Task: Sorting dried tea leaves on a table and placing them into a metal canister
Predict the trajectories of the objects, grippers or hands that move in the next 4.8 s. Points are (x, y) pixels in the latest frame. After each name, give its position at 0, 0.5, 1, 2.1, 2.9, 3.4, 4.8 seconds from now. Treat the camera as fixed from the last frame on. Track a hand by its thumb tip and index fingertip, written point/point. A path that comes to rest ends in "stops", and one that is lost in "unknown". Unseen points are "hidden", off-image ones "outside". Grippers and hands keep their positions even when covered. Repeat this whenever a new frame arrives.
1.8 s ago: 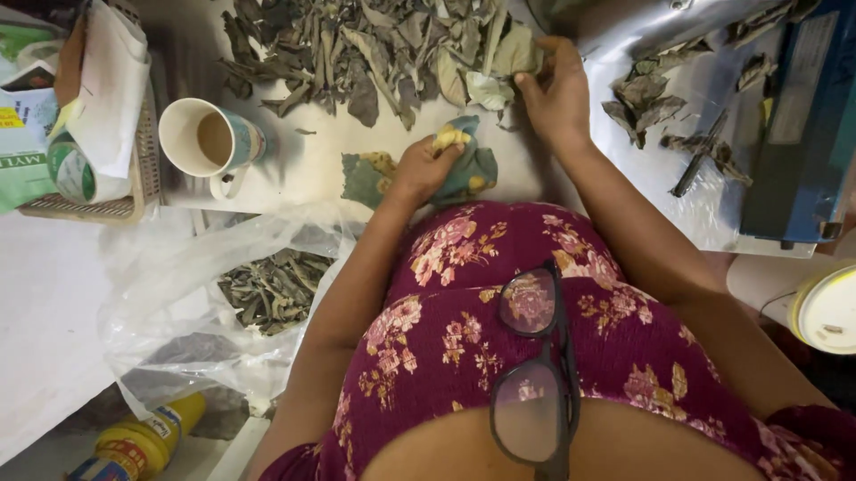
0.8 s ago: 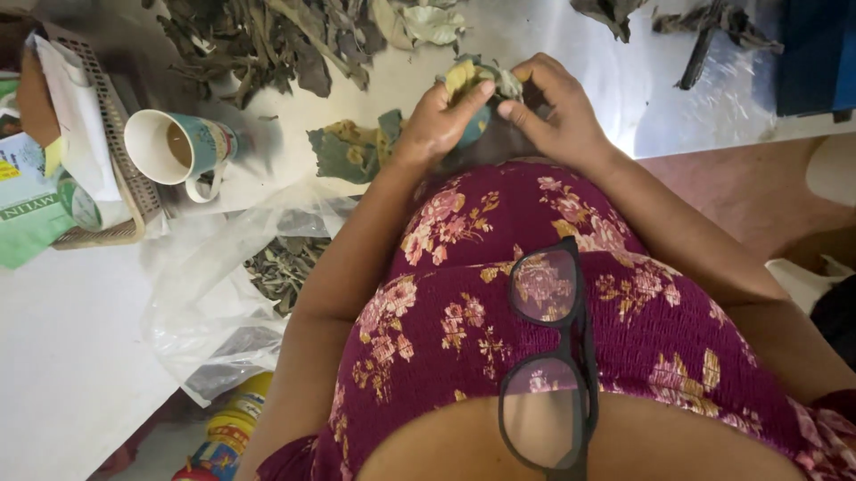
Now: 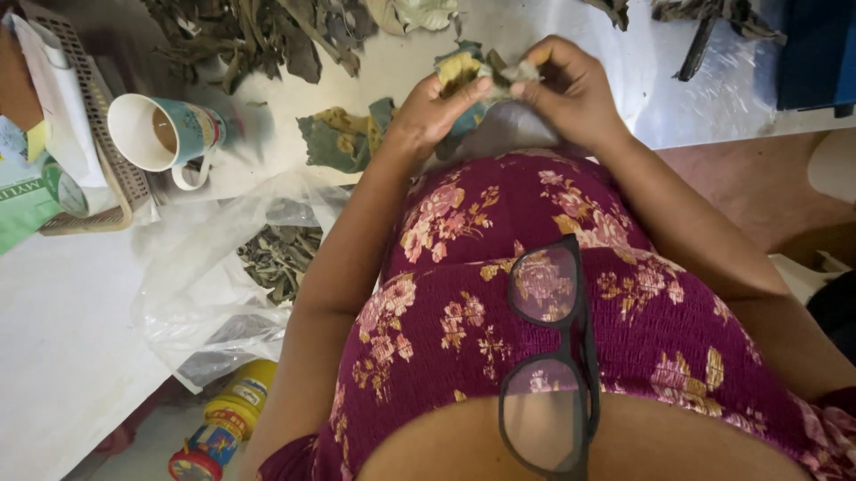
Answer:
teal and yellow cloth: (435, 104) (431, 107) (406, 121) (465, 81) (427, 123) (414, 122) (399, 27)
broad pale green dried leaf: (506, 76) (500, 56) (496, 69) (494, 78) (493, 67) (499, 61) (546, 25)
left hand: (485, 84)/(489, 79) (506, 107)/(476, 117) (407, 105)/(412, 101) (492, 67)/(479, 59) (513, 145)/(495, 149) (390, 78)/(427, 80) (426, 68)/(415, 88)
right hand: (510, 86)/(523, 79) (509, 44)/(528, 10) (493, 95)/(507, 34) (497, 119)/(505, 28) (508, 144)/(496, 31) (495, 102)/(512, 19) (555, 34)/(548, 24)

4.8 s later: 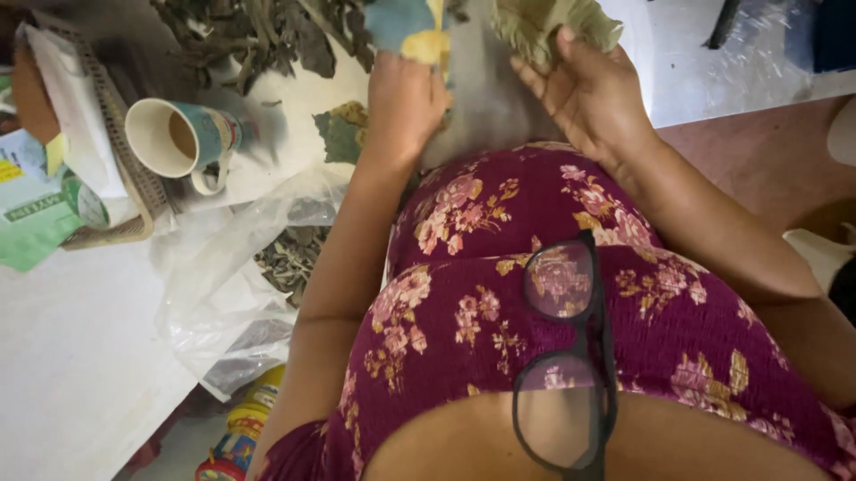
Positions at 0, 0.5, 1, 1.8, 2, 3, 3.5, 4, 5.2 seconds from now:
teal and yellow cloth: (405, 33) (488, 55) (507, 51) (528, 55) (492, 55) (378, 98) (422, 111) (423, 126) (441, 109)
broad pale green dried leaf: (551, 27) (554, 39) (573, 29) (598, 47) (630, 42) outside hidden hidden hidden
left hand: (433, 72)/(422, 93) (500, 78)/(517, 78) (515, 78)/(525, 72) (516, 96)/(525, 90) (479, 95)/(506, 67) (366, 102)/(355, 64) (436, 123)/(427, 96) (439, 135)/(429, 106) (489, 112)/(483, 98)
right hand: (560, 35)/(554, 26) (575, 21)/(504, 16) (605, 6)/(538, 20) (577, 40)/(545, 62) (672, 20)/(629, 45) outside unknown

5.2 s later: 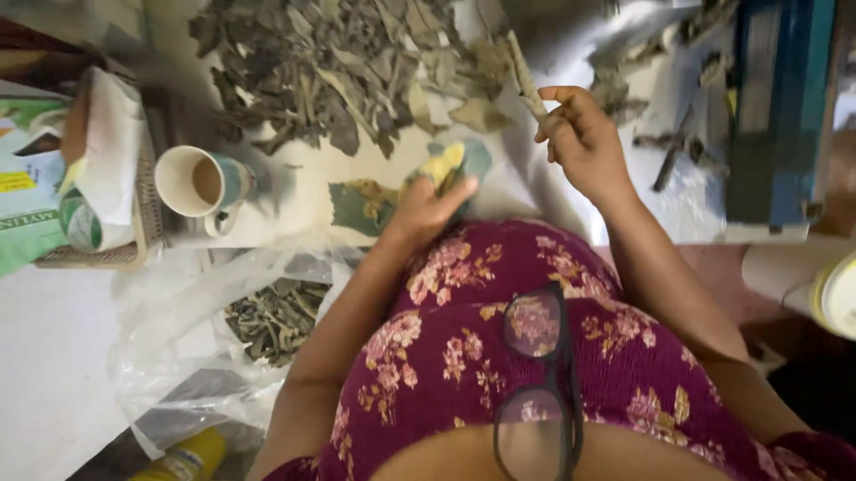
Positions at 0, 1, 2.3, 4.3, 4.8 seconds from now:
teal and yellow cloth: (435, 174) (409, 179) (455, 141) (437, 175) (433, 174)
long narrow folded dried leaf: (526, 77) (483, 136) (511, 151) stops
left hand: (476, 180)/(469, 170) (497, 162)/(489, 166) (485, 152)/(485, 142) (472, 201)/(482, 192) (467, 193)/(470, 192)
right hand: (554, 119)/(541, 98) (499, 160)/(514, 148) (518, 170)/(508, 134) (507, 163)/(523, 141) (512, 161)/(506, 155)

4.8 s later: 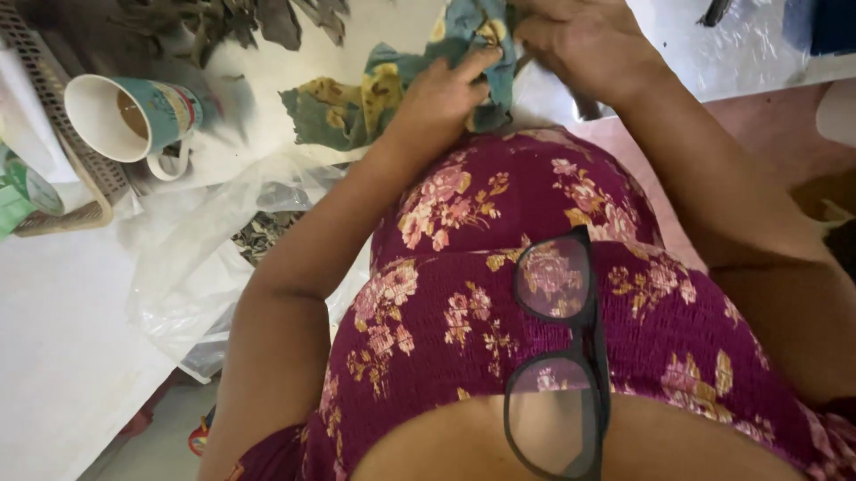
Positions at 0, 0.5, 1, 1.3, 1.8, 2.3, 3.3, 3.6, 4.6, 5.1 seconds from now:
teal and yellow cloth: (428, 73) (420, 75) (411, 88) (500, 50) (498, 28) (466, 24) (448, 36) (492, 23) (473, 72) (464, 41)
long narrow folded dried leaf: (522, 33) (519, 43) (554, 44) (539, 53) (548, 62) (545, 53) (542, 63) (547, 81) (545, 100) (523, 87)
left hand: (472, 96)/(476, 94) (485, 99)/(468, 114) (414, 85)/(417, 54) (532, 89)/(530, 76) (528, 64)/(518, 28) (495, 37)/(453, 71) (470, 26)/(443, 41) (507, 43)/(484, 35) (513, 105)/(510, 89) (460, 59)/(449, 56)
right hand: (529, 45)/(521, 37) (543, 41)/(509, 42) (563, 46)/(566, 48) (550, 17)/(524, 49) (547, 25)/(524, 49) (549, 31)/(530, 44) (555, 46)/(527, 74) (551, 72)/(535, 72) outside/(525, 68) (520, 57)/(502, 70)

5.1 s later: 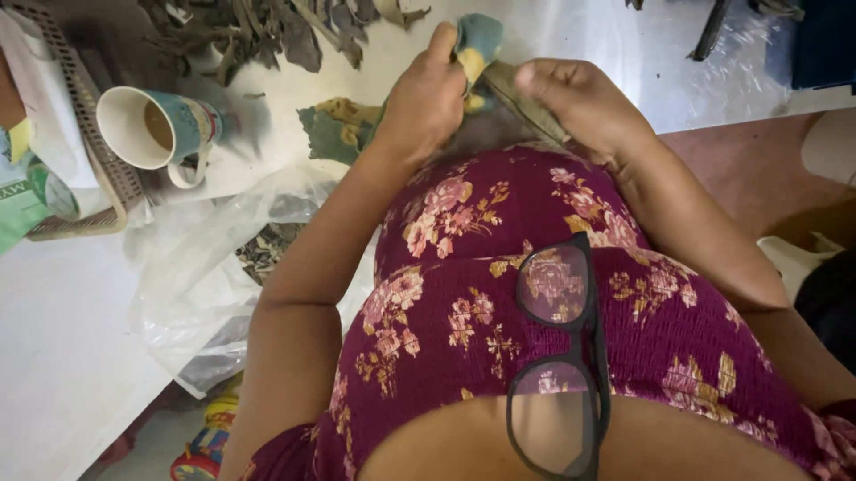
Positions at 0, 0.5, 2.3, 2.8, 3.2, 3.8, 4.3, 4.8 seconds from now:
teal and yellow cloth: (468, 60) (493, 85) (453, 108) (454, 98) (459, 91) (442, 109) (438, 110) (441, 80)
crinkled pale dried leaf: hidden hidden outside outside outside outside (551, 27) (540, 48)
left hand: (464, 77)/(454, 74) (503, 111)/(491, 115) (434, 120)/(431, 108) (433, 115)/(435, 101) (439, 110)/(438, 95) (462, 108)/(466, 95) (448, 105)/(455, 104) (482, 96)/(483, 101)
right hand: (520, 71)/(504, 85) (521, 120)/(519, 74) unknown

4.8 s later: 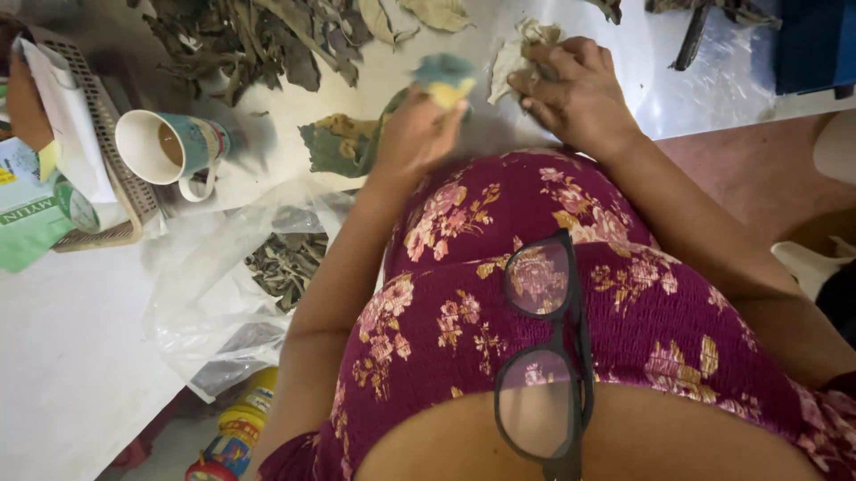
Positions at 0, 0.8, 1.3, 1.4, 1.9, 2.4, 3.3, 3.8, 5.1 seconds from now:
teal and yellow cloth: (421, 94) (410, 104) (411, 101) (408, 110) (412, 114) (416, 95) (475, 80) (506, 58) (452, 89)
crinkled pale dried leaf: (515, 60) (525, 45) (518, 42) (511, 45) (507, 53) (510, 58) (502, 104) (534, 81) (531, 65)
left hand: (461, 108)/(464, 112) (476, 75)/(473, 78) (484, 85)/(481, 93) (486, 104)/(473, 108) (484, 123)/(462, 124) (442, 117)/(436, 83) (489, 97)/(489, 89) (504, 84)/(493, 74) (486, 88)/(483, 76)
right hand: (521, 105)/(511, 82) (518, 99)/(505, 85) (553, 78)/(528, 12) (556, 78)/(527, 15) (540, 74)/(517, 39) (526, 35)/(531, 49) (504, 50)/(496, 58) (543, 33)/(534, 34) (503, 79)/(514, 68)

